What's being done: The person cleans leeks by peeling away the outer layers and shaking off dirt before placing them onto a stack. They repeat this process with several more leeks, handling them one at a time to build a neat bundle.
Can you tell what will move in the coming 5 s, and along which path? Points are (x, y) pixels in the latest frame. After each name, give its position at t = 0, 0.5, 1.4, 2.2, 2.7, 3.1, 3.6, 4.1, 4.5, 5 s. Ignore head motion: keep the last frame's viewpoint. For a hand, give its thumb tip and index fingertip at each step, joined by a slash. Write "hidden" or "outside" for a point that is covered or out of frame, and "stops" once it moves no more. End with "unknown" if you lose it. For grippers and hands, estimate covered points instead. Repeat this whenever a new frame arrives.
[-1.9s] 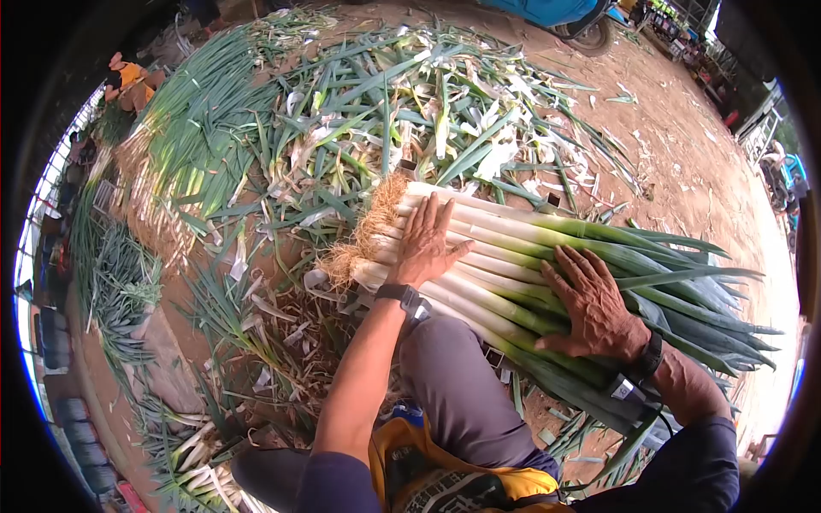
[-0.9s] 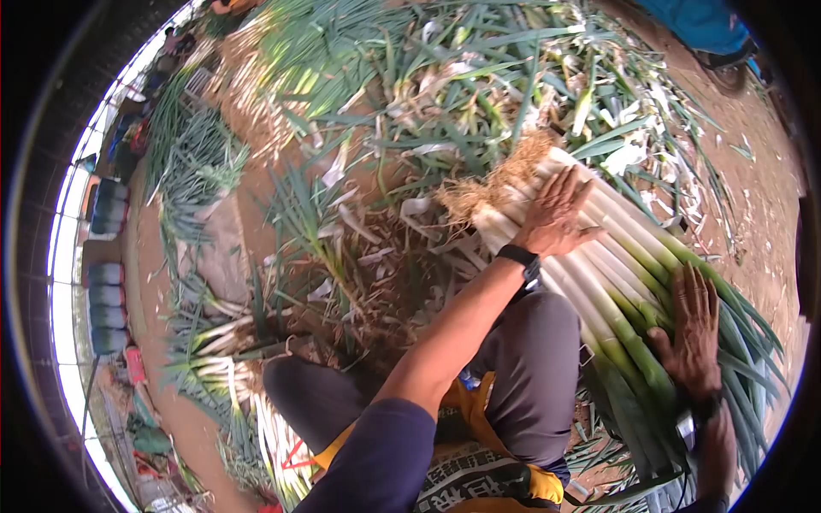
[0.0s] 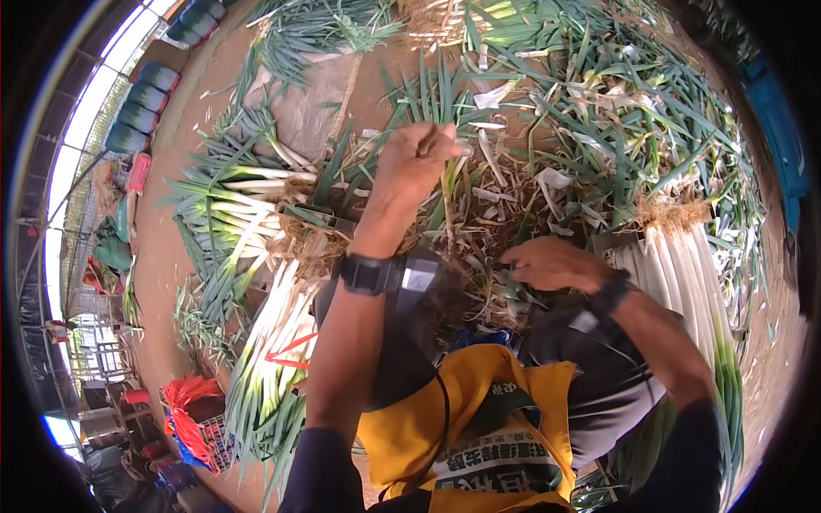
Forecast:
leek with long green leaves: (446, 177) (435, 150) (388, 155) (400, 167) (338, 157) (315, 160) (418, 153) (439, 161) (422, 160) (375, 149)
long green outer leek leaf: hidden hidden hidden hidden hidden hidden hidden hidden (400, 20) (355, 173)
left hand: (461, 132)/(458, 140) (375, 139)/(374, 141) (368, 135)/(396, 140) (367, 144)/(423, 154) (276, 135)/(337, 132) (251, 138)/(313, 128) (303, 136)/(415, 109) (417, 135)/(454, 125) (394, 132)/(435, 126) (345, 129)/(368, 130)
right hand: (519, 275)/(511, 259) (442, 255)/(444, 240) (470, 368)/(458, 334) (459, 227)/(449, 237) (471, 331)/(470, 323) (528, 284)/(534, 280) (449, 254)/(461, 221) (449, 230)/(464, 198) (448, 235)/(461, 224) (466, 306)/(468, 289)

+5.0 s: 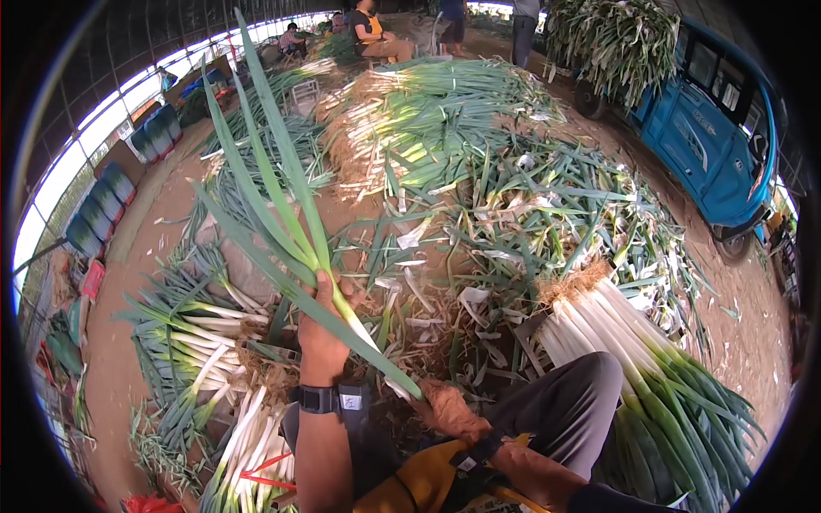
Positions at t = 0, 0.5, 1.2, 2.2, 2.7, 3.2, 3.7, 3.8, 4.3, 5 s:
leek with long green leaves: (331, 289) (309, 291) (276, 289) (326, 297) (337, 304) (291, 314) (279, 318) (279, 320) (254, 320) (472, 266)
long green outer leek leaf: (314, 309) (355, 387) (461, 303) hidden hidden hidden hidden hidden hidden hidden
left hand: (318, 274)/(331, 274) (287, 271)/(307, 277) (254, 274)/(274, 282) (292, 259)/(349, 274) (305, 267)/(342, 274) (250, 286)/(278, 271) (234, 290)/(260, 272) (232, 292)/(258, 273) (207, 315)/(223, 290) (396, 278)/(435, 280)
right hand: (415, 401)/(414, 388) (445, 431)/(443, 425) (485, 331)/(488, 328) (380, 348)/(377, 349) (404, 351)/(394, 379) (472, 356)/(468, 381) (485, 377)/(482, 384) (490, 382)/(487, 384) (451, 394)/(444, 379) (505, 258)/(494, 254)

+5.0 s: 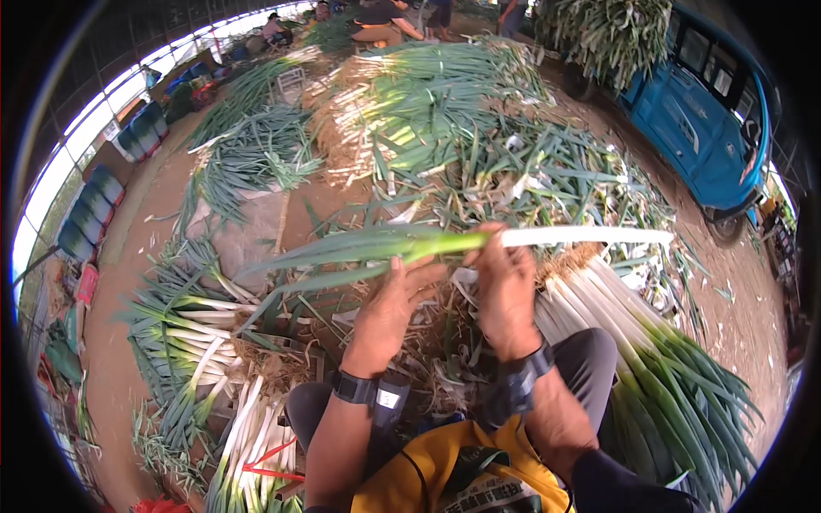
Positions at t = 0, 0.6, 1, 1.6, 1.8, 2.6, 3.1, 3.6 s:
leek with long green leaves: (462, 241) (745, 221) (672, 340) (670, 308) (623, 300) (89, 350) (228, 469) (226, 452)
left hand: (386, 257)/(426, 258) (412, 262)/(433, 277) (412, 267)/(429, 280) (437, 273)/(443, 273) (478, 300)/(475, 269) (155, 362)/(178, 363) (244, 455)/(258, 447) (279, 486)/(293, 480)
right hand: (496, 233)/(484, 230) (743, 234)/(744, 213) (657, 340)/(662, 335) (662, 319)/(665, 303) (619, 312)/(617, 287) (468, 340)/(456, 327) (487, 385)/(479, 378) (483, 406)/(474, 394)

